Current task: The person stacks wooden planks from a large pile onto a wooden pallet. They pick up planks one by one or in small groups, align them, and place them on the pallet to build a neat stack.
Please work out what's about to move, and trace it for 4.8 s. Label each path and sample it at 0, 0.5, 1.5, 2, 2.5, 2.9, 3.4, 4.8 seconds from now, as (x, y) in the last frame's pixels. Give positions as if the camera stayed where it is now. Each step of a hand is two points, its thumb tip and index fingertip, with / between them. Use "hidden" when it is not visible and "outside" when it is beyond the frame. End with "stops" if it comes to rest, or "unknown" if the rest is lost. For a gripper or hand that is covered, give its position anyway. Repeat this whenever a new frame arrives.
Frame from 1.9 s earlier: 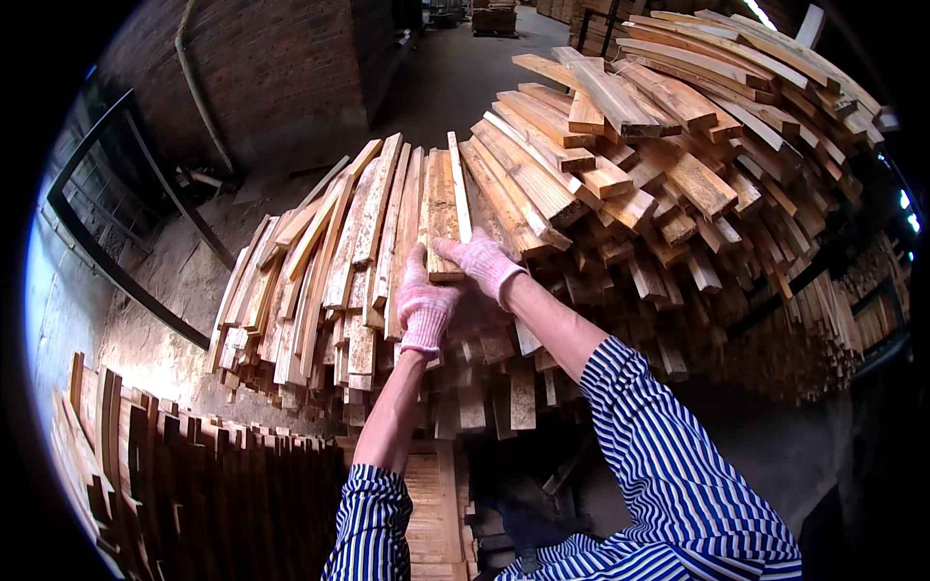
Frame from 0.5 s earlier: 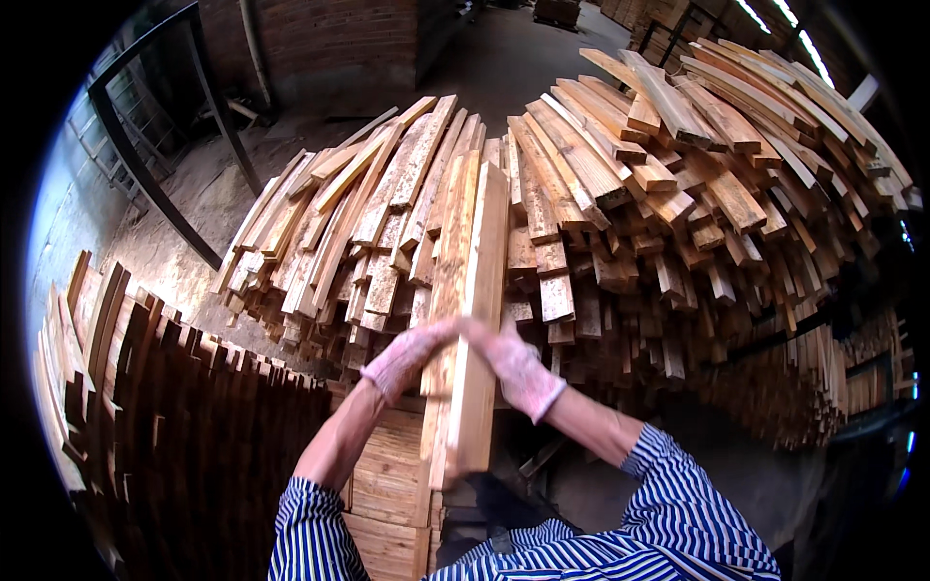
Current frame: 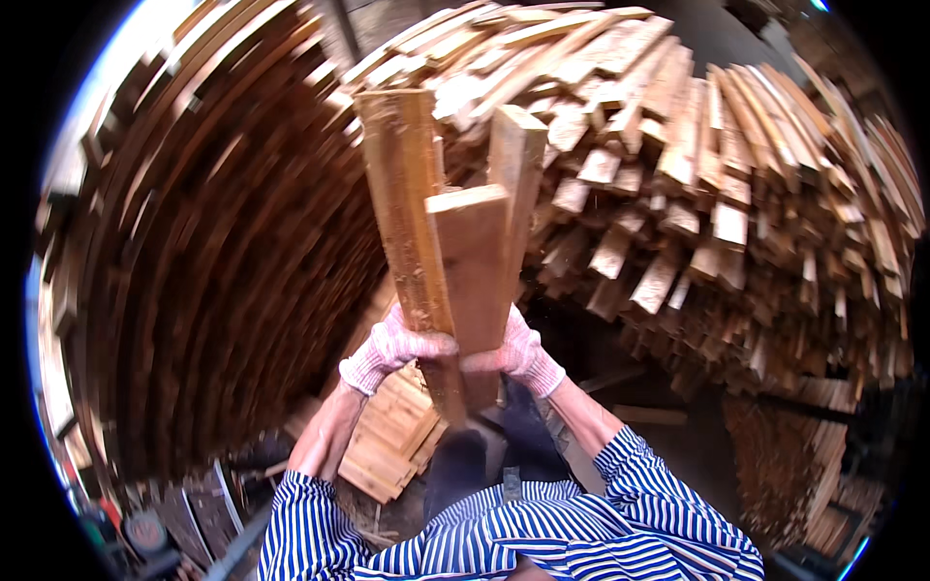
bundle of wooden planks: (450, 254) (383, 361) (386, 388) (375, 398) (344, 457) (330, 456) (343, 433) (352, 431)
left hand: (448, 360)/(452, 305) (391, 365)/(383, 347) (392, 385)/(380, 392) (382, 403)/(382, 405) (349, 458)/(351, 458) (349, 455)/(353, 452) (374, 446)/(335, 435) (376, 450)/(334, 438)
right hand: (460, 369)/(470, 282) (406, 362)/(388, 328) (433, 323)/(428, 294) (399, 390)/(390, 365) (395, 420)/(383, 396) (351, 465)/(341, 444) (363, 431)/(357, 411) (432, 300)/(445, 279)

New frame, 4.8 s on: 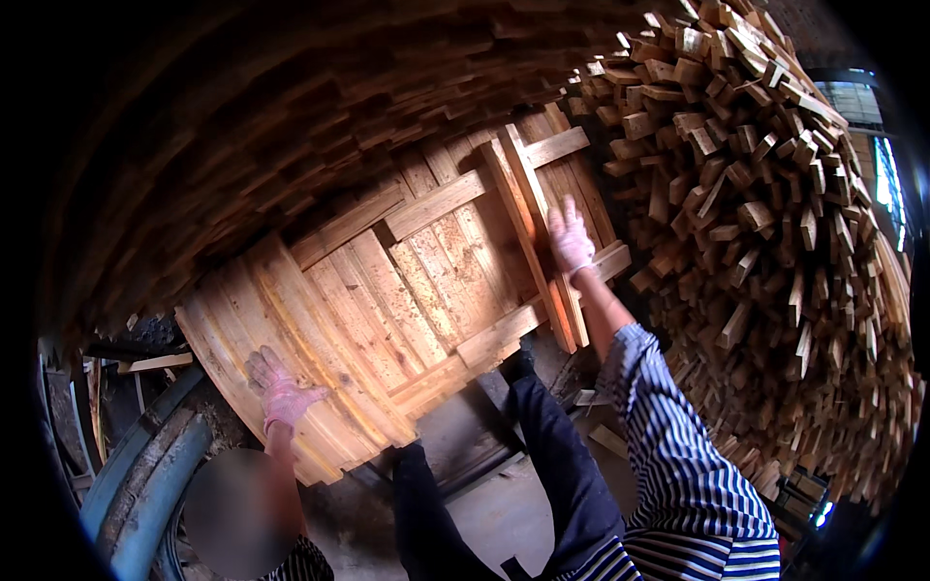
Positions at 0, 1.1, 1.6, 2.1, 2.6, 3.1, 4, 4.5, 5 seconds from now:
pair of wooden planks: (539, 237) (373, 338) hidden hidden hidden hidden hidden hidden hidden
bundle of wooden planks: hidden hidden (876, 182) (875, 184) (876, 196) (876, 194) (867, 202) (877, 234) (890, 188)
left hand: (324, 393)/(259, 348) (315, 392)/(268, 347) (475, 296)/(440, 244) (833, 151)/(821, 105) (852, 181)/(832, 161) (853, 163)/(842, 169) (824, 159)/(807, 169) (855, 283)/(823, 246) (856, 289)/(818, 184)
right hand: (548, 210)/(571, 194) (378, 365)/(380, 312) (786, 309)/(808, 281) (850, 189)/(856, 210) (850, 201)/(846, 219) (855, 176)/(837, 199) (845, 256)/(817, 241) (844, 270)/(805, 237) (800, 314)/(793, 200)

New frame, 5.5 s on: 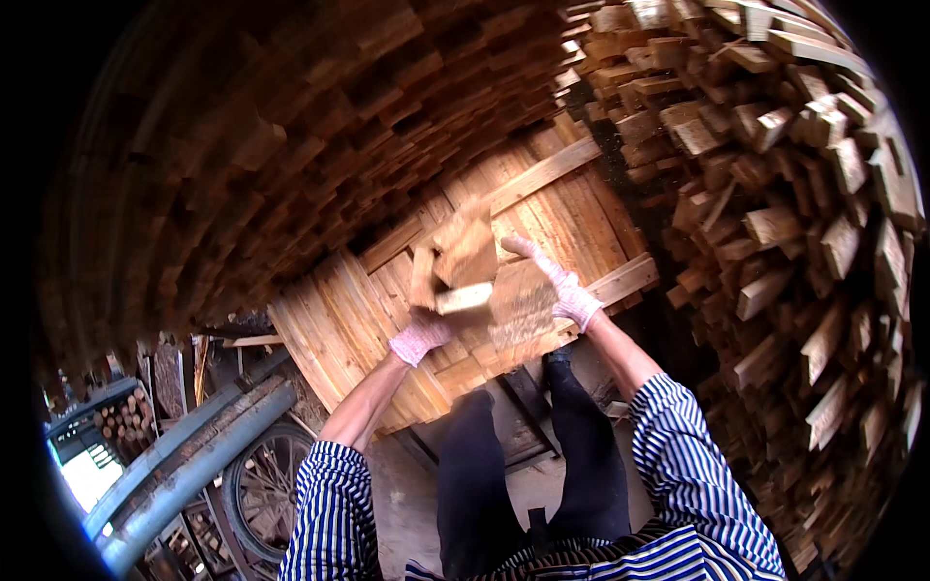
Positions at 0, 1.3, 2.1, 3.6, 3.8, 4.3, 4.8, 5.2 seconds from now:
bundle of wooden planks: (462, 269) (424, 328) (378, 352) (407, 329) (407, 329) (407, 329) (407, 329) hidden
pair of wooden planks: hidden (529, 259) (529, 259) (536, 240) (500, 256) (539, 249) (438, 318) hidden
left hand: (479, 308)/(464, 265) (368, 336)/(385, 338) (349, 335)/(374, 331) (385, 346)/(339, 307) (388, 347)/(339, 309) (391, 346)/(341, 307) (381, 344)/(338, 308) (438, 319)/(424, 288)
right hand: (509, 301)/(504, 236) (472, 324)/(467, 286) (375, 384)/(383, 340) (540, 261)/(536, 228) (482, 293)/(479, 256) (532, 256)/(530, 227) (431, 312)/(439, 286) (610, 412)/(649, 385)

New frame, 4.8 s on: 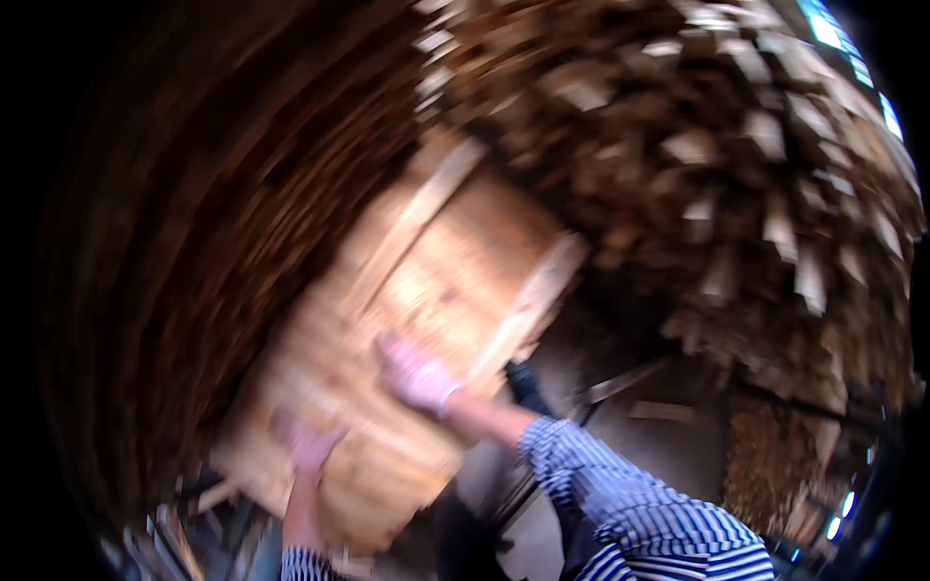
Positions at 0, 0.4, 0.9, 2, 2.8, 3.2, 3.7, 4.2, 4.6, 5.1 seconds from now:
bundle of wooden planks: hidden hidden (780, 27) (753, 9) (722, 153) (499, 226) (394, 327) (398, 406) (384, 422) (413, 409)
left hand: (345, 431)/(284, 409) (401, 379)/(369, 351) (761, 33)/(726, 15) (737, 19)/(715, 9) (728, 69)/(696, 121) (589, 349)/(518, 220) (414, 330)/(442, 326) (362, 415)/(376, 409) (353, 395)/(365, 399) (355, 385)/(374, 381)
right hand: (386, 375)/(383, 343) (630, 391)/(651, 347) (800, 111)/(768, 108) (769, 32)/(710, 35) (762, 385)/(655, 294) (523, 392)/(516, 203) (456, 354)/(434, 277) (411, 364)/(410, 313) (386, 410)/(382, 366) (420, 421)/(420, 367)

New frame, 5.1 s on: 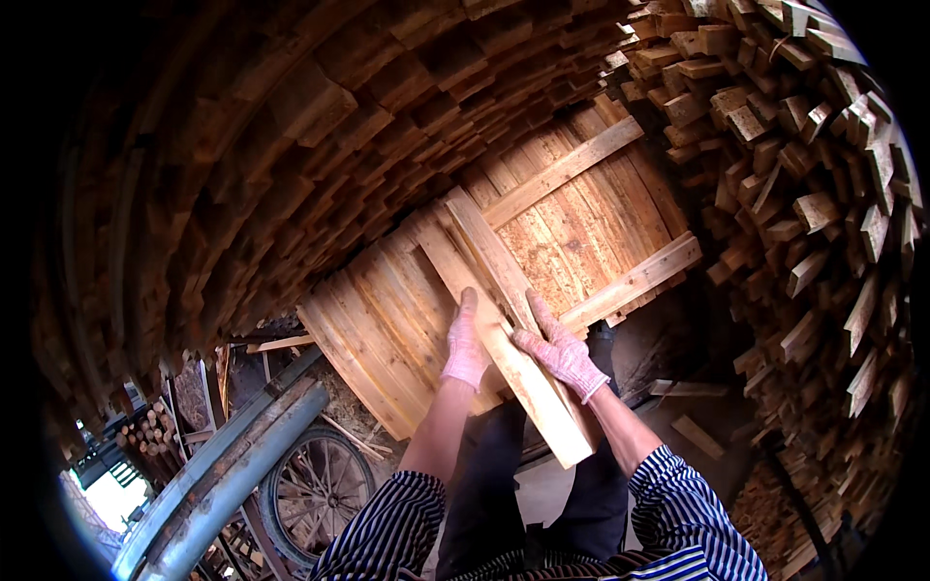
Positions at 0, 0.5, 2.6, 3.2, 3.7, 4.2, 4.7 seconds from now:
bundle of wooden planks: (506, 327) (529, 242) hidden hidden hidden hidden hidden
bundle of wooden planks: hidden hidden hidden (814, 248) (445, 300) (467, 279) (507, 319)
left hand: (466, 288)/(480, 290) (489, 287)/(437, 262) unknown
right hand: (511, 338)/(528, 294) (541, 275)/(557, 231) unknown

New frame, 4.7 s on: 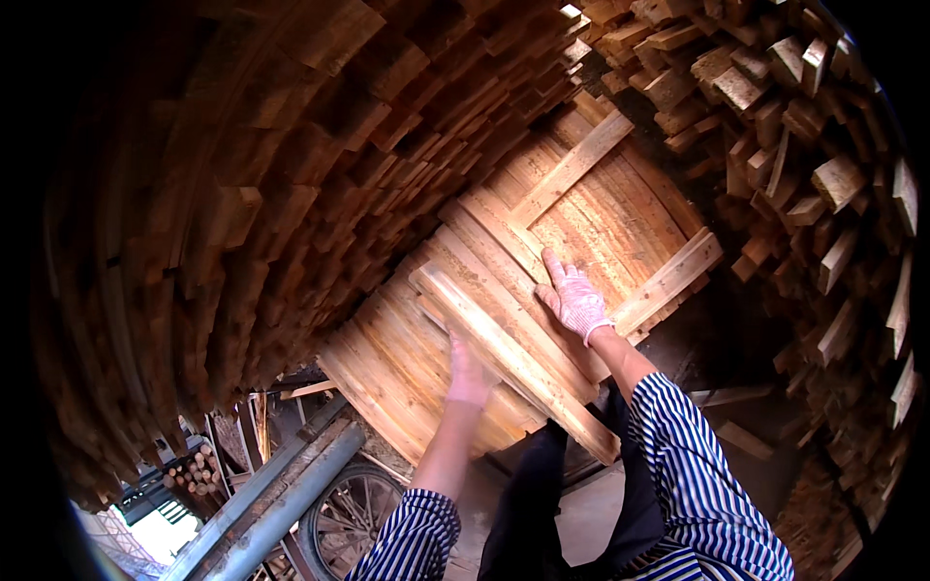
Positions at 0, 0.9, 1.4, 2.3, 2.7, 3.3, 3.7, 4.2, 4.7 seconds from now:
bundle of wooden planks: (509, 356) (542, 264) (555, 253) hidden hidden hidden hidden hidden hidden
single wooden plank: hidden hidden hidden outside hidden (875, 172) hidden hidden hidden
left hand: (445, 316)/(474, 319) (508, 232)/(505, 244) (508, 315)/(465, 264) unknown
right hand: (538, 289)/(550, 249) (574, 322)/(573, 265) (561, 298)/(557, 254) unknown

